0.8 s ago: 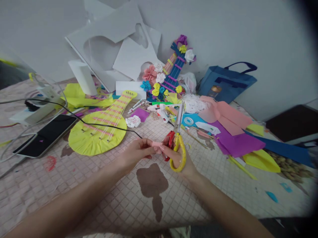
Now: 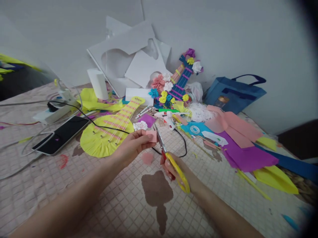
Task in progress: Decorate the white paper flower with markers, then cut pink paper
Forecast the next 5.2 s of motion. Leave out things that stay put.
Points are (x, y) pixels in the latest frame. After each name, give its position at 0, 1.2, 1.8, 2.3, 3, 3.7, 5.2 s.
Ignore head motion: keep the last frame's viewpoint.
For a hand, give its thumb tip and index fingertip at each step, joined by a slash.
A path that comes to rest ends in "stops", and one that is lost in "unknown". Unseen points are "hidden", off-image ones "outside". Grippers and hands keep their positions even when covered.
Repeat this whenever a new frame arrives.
scissors with yellow and red handles: (165, 153) (165, 154) (165, 154) (166, 154) (165, 154) (165, 154) (173, 147)
small pink paper piece: (152, 136) (149, 134) (149, 134) (148, 134) (147, 132) (147, 131) (159, 148)
left hand: (155, 137)/(149, 138) (153, 134)/(145, 136) (152, 134)/(145, 136) (152, 134)/(145, 136) (150, 131)/(146, 135) (149, 130)/(144, 135) (162, 145)/(156, 148)
right hand: (162, 163)/(163, 166) (160, 164)/(167, 166) (159, 164)/(168, 166) (160, 165)/(168, 167) (161, 164)/(168, 166) (160, 166)/(167, 167) (167, 155)/(166, 160)

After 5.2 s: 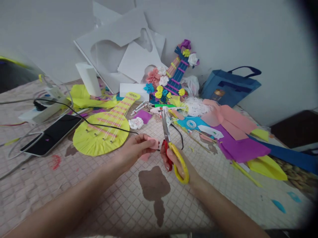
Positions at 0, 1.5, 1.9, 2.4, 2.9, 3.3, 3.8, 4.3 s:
scissors with yellow and red handles: (168, 142) (161, 150) stops
small pink paper piece: (155, 143) (143, 131) stops
left hand: (157, 141)/(152, 144) (146, 130)/(141, 133) stops
right hand: (163, 150)/(162, 155) (157, 159)/(164, 162) (156, 160)/(164, 162) (157, 161)/(165, 162) (157, 160)/(160, 163) (156, 161)/(162, 163) (157, 160)/(164, 162) (157, 161)/(166, 162)

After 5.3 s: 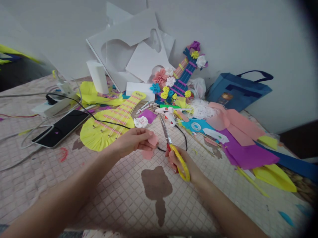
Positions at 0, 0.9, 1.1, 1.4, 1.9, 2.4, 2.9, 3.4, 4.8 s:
scissors with yellow and red handles: (169, 144) (165, 151) (165, 150) (165, 150) (166, 146) (181, 139) (178, 139) (164, 150) (164, 150)
small pink paper piece: (153, 140) (151, 133) (151, 132) (149, 132) (151, 136) (162, 147) (159, 143) (149, 130) (148, 129)
left hand: (155, 135)/(153, 139) (154, 129)/(150, 133) (154, 129)/(150, 134) (154, 129)/(149, 133) (156, 132)/(150, 136) (169, 150)/(162, 152) (163, 140)/(156, 144) (153, 127)/(148, 133) (151, 126)/(147, 131)
right hand: (166, 152)/(168, 157) (161, 160)/(165, 162) (160, 161)/(165, 162) (160, 162)/(165, 162) (163, 156)/(164, 159) (165, 152)/(170, 149) (167, 150)/(169, 153) (158, 161)/(163, 164) (158, 160)/(166, 163)

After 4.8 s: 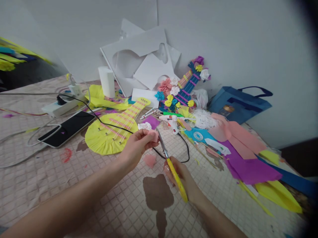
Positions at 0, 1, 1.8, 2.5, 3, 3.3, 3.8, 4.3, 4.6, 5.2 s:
scissors with yellow and red handles: (167, 158) (168, 158) (169, 158) (168, 157) (173, 151) (175, 151) (175, 151) (175, 151) (176, 150) (177, 148)
small pink paper piece: (154, 136) (154, 135) (155, 135) (154, 135) (147, 134) (149, 135) (156, 139) stops
small pink paper piece: (150, 161) (150, 161) (150, 161) (150, 161) (150, 161) (150, 161) (150, 161) (150, 161) (151, 161) (154, 154)
left hand: (158, 133)/(153, 138) (157, 133)/(152, 137) (158, 134)/(151, 136) (158, 134)/(152, 136) (153, 136)/(149, 138) (153, 136)/(151, 138) (150, 147)/(151, 148) (148, 161)/(148, 158) (150, 161)/(146, 158) (155, 152)/(151, 154)
right hand: (162, 168)/(169, 172) (162, 168)/(167, 171) (163, 168)/(170, 171) (162, 167)/(169, 172) (171, 157)/(172, 165) (172, 156)/(173, 164) (173, 156)/(174, 164) (174, 156)/(173, 163) (174, 155)/(173, 162) (178, 154)/(172, 161)

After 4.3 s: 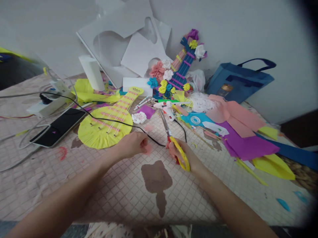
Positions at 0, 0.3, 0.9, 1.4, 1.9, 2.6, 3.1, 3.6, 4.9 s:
scissors with yellow and red handles: (169, 137) (170, 136) (171, 134) (180, 132) (177, 133) (179, 131) (182, 130) (175, 132) (178, 132)
small pink paper piece: (148, 149) (148, 150) (149, 143) (164, 149) (163, 149) (163, 144) (166, 147) (164, 151) (165, 147)
left hand: (145, 150)/(144, 147) (147, 150)/(142, 147) (149, 141)/(146, 143) (160, 143)/(165, 146) (163, 142)/(160, 136) (163, 143)/(158, 138) (169, 150)/(164, 142) (165, 156)/(165, 144) (167, 149)/(163, 148)
right hand: (167, 142)/(169, 149) (168, 141)/(169, 148) (171, 139)/(167, 147) (166, 147)/(170, 145) (166, 150)/(170, 146) (168, 143)/(170, 143) (167, 144)/(172, 143) (165, 147)/(169, 145) (165, 146)/(170, 145)

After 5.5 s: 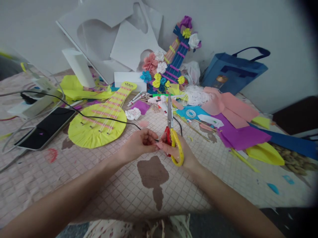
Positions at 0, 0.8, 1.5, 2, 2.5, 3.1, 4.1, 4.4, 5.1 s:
scissors with yellow and red handles: (170, 128) (175, 127) (175, 127) (174, 128) (178, 128) (180, 129) (174, 128) stops
left hand: (162, 149)/(157, 141) (161, 144)/(158, 147) (162, 144)/(159, 148) (162, 146)/(158, 149) (162, 144)/(159, 147) (161, 143)/(160, 145) (162, 141)/(159, 146) (161, 143)/(157, 147) (164, 149)/(160, 151)
right hand: (157, 144)/(163, 141) (161, 141)/(166, 138) (162, 141)/(166, 139) (160, 141)/(166, 138) (162, 140)/(168, 137) (163, 140)/(169, 137) (161, 141)/(166, 137) stops

